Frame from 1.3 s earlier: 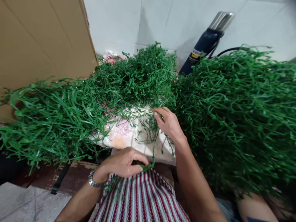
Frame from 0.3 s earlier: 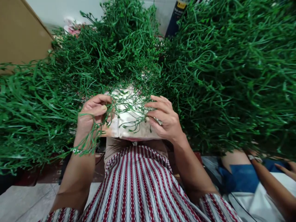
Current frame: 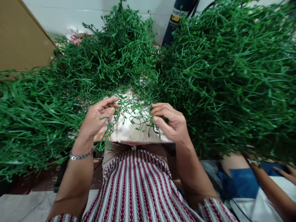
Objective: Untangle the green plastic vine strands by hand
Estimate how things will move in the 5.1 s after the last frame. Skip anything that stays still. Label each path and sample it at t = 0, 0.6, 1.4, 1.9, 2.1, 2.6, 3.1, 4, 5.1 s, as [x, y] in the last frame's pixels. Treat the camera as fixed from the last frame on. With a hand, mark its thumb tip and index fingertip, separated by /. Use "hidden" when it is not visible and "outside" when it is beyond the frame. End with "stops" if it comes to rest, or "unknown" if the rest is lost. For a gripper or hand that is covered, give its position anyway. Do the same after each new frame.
tangled green plastic vine strands: [110, 125] [95, 128] [130, 126] [133, 128] [131, 126] [130, 129] [131, 128] [133, 133] [133, 134]
left hand: [116, 109]/[118, 100] [92, 121]/[100, 107] [123, 126]/[125, 125] [129, 129]/[133, 127] [127, 126]/[129, 129] [125, 127]/[126, 127] [125, 127]/[127, 126] [131, 133]/[134, 130] [130, 134]/[132, 137]
right hand: [154, 118]/[153, 120] [156, 119]/[154, 123] [142, 129]/[137, 118] [137, 129]/[134, 127] [139, 127]/[135, 115] [138, 127]/[135, 125] [138, 126]/[136, 126] [136, 131]/[134, 128] [136, 135]/[134, 133]

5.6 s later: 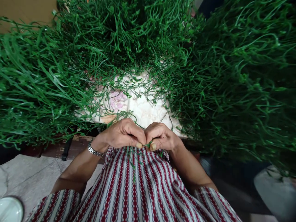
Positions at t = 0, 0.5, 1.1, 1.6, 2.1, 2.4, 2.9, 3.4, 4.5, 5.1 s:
tangled green plastic vine strands: [144, 148] [144, 139] [145, 120] [146, 140] [145, 122] [147, 125] [145, 135] [144, 145] [143, 129] [135, 134]
left hand: [145, 146]/[143, 151] [139, 124]/[139, 129] [146, 120]/[147, 118] [140, 136]/[136, 143] [144, 121]/[144, 127] [145, 122]/[144, 128] [143, 133]/[137, 140] [141, 145]/[137, 151] [147, 124]/[143, 126] [133, 101]/[128, 113]
right hand: [150, 148]/[148, 149] [162, 132]/[158, 136] [145, 123]/[147, 122] [148, 140]/[151, 143] [147, 122]/[147, 121] [147, 125]/[147, 127] [146, 135]/[151, 138] [146, 144]/[151, 147] [139, 133]/[142, 130] [147, 131]/[144, 132]

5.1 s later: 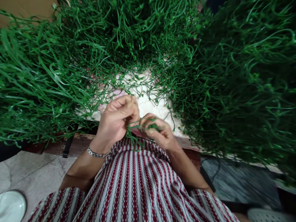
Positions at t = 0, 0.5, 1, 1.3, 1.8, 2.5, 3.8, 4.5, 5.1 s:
tangled green plastic vine strands: [136, 134] [136, 125] [144, 123] [147, 123] [155, 122] [154, 119] [141, 125] [143, 116] [144, 116]
small bunch of green plastic sprigs: [154, 127] [162, 120] hidden hidden hidden hidden hidden hidden hidden
small bunch of green plastic sprigs: hidden hidden hidden hidden hidden hidden [163, 130] [156, 122] [160, 120]
left hand: [135, 101]/[130, 113] [146, 104]/[144, 111] [155, 104]/[152, 112] [161, 103]/[157, 111] [155, 120]/[158, 104] [155, 118]/[149, 122] [138, 124]/[135, 131] [147, 105]/[143, 111] [148, 110]/[147, 111]
right hand: [149, 131]/[147, 133] [157, 121]/[152, 118] unknown

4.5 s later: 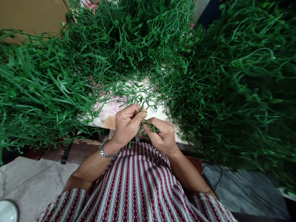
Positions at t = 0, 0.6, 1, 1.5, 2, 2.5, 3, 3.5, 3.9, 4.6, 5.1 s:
tangled green plastic vine strands: [141, 122] [143, 122] [143, 123] [144, 123] [142, 121] [142, 124] [141, 123] [141, 126] [142, 123] [141, 124] [140, 138]
left hand: [146, 112]/[142, 118] [146, 117]/[145, 118] [144, 119]/[144, 119] [143, 121]/[146, 122] [142, 122]/[144, 122] [142, 123]/[144, 125] [141, 121]/[141, 121] [146, 124]/[139, 124] [141, 124]/[141, 125] [143, 122]/[138, 126] [145, 134]/[135, 139]
right hand: [145, 126]/[148, 132] [149, 125]/[149, 127] [147, 125]/[145, 117] [149, 125]/[146, 122] [147, 126]/[146, 122] [147, 128]/[146, 125] [147, 125]/[145, 122] [147, 127]/[146, 126] [148, 127]/[148, 127] [145, 126]/[148, 129] [142, 137]/[148, 139]

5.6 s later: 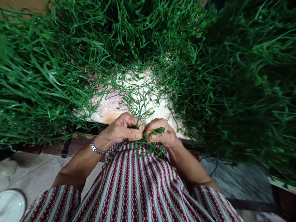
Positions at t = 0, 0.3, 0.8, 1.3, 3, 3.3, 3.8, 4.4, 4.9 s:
tangled green plastic vine strands: [142, 139] [144, 137] [142, 124] [142, 123] [137, 122] [137, 118] [154, 111] [143, 114] [144, 105]
small bunch of green plastic sprigs: [158, 131] [170, 122] [156, 120] [156, 118] hidden hidden hidden hidden hidden
left hand: [144, 134]/[135, 139] [144, 128]/[138, 134] [146, 108]/[141, 116] [146, 104]/[142, 112] [136, 98]/[137, 106] [132, 92]/[142, 100] [148, 114]/[147, 103] [136, 102]/[141, 102] [123, 96]/[129, 95]
right hand: [151, 139]/[148, 140] [164, 128]/[160, 131] [147, 121]/[146, 120] [144, 118]/[148, 111] unknown

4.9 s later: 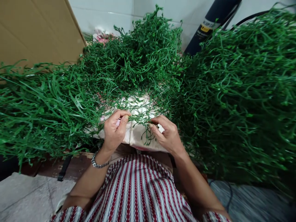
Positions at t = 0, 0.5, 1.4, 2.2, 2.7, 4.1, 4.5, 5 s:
tangled green plastic vine strands: [142, 123] [142, 128] [143, 131] [148, 135] [148, 132] [151, 122] [153, 144] [152, 135]
left hand: [127, 116]/[131, 116] [139, 122]/[142, 124] [139, 125]/[141, 128] [145, 134]/[145, 137] [148, 135]/[144, 141] [148, 118]/[145, 124] [144, 140]/[143, 147] [148, 131]/[143, 136]
right hand: [152, 125]/[150, 122] [148, 128]/[148, 123] [145, 131]/[143, 121] [151, 129]/[148, 129] [148, 131]/[144, 126] [149, 122]/[154, 126] [155, 142]/[157, 147] [156, 133]/[158, 135]

